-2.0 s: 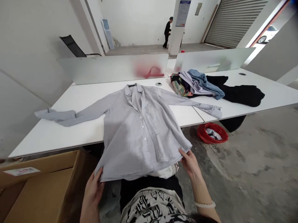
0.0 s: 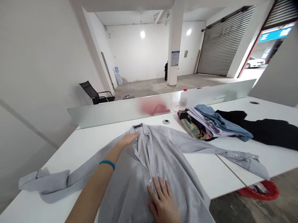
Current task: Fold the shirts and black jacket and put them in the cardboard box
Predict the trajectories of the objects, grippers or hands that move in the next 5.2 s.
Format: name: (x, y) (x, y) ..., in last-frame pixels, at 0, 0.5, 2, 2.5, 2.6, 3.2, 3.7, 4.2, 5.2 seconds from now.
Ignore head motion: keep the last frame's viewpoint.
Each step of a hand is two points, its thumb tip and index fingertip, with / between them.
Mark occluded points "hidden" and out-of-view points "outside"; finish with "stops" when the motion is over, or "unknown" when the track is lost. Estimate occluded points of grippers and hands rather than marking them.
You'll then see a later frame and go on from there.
light grey button-up shirt: (149, 170) (148, 169) (147, 168) (148, 166) (148, 166) (148, 170) (150, 177) (148, 177) (147, 182)
left hand: (133, 138)/(140, 135) (135, 133)/(134, 132) (148, 132)/(145, 133) (142, 125)/(140, 125) (140, 127)/(139, 127) (143, 150)/(143, 149) (145, 157)/(144, 149) stops

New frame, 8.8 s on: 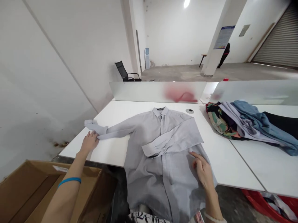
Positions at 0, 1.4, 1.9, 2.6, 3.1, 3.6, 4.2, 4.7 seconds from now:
light grey button-up shirt: hidden hidden (164, 153) (163, 154) (162, 152) (162, 151) (159, 145) (159, 139)
right hand: (197, 160)/(196, 169) (197, 159)/(194, 167) (197, 158)/(194, 167) (196, 157)/(195, 165) (199, 157)/(197, 160) (169, 141)/(169, 133) unknown

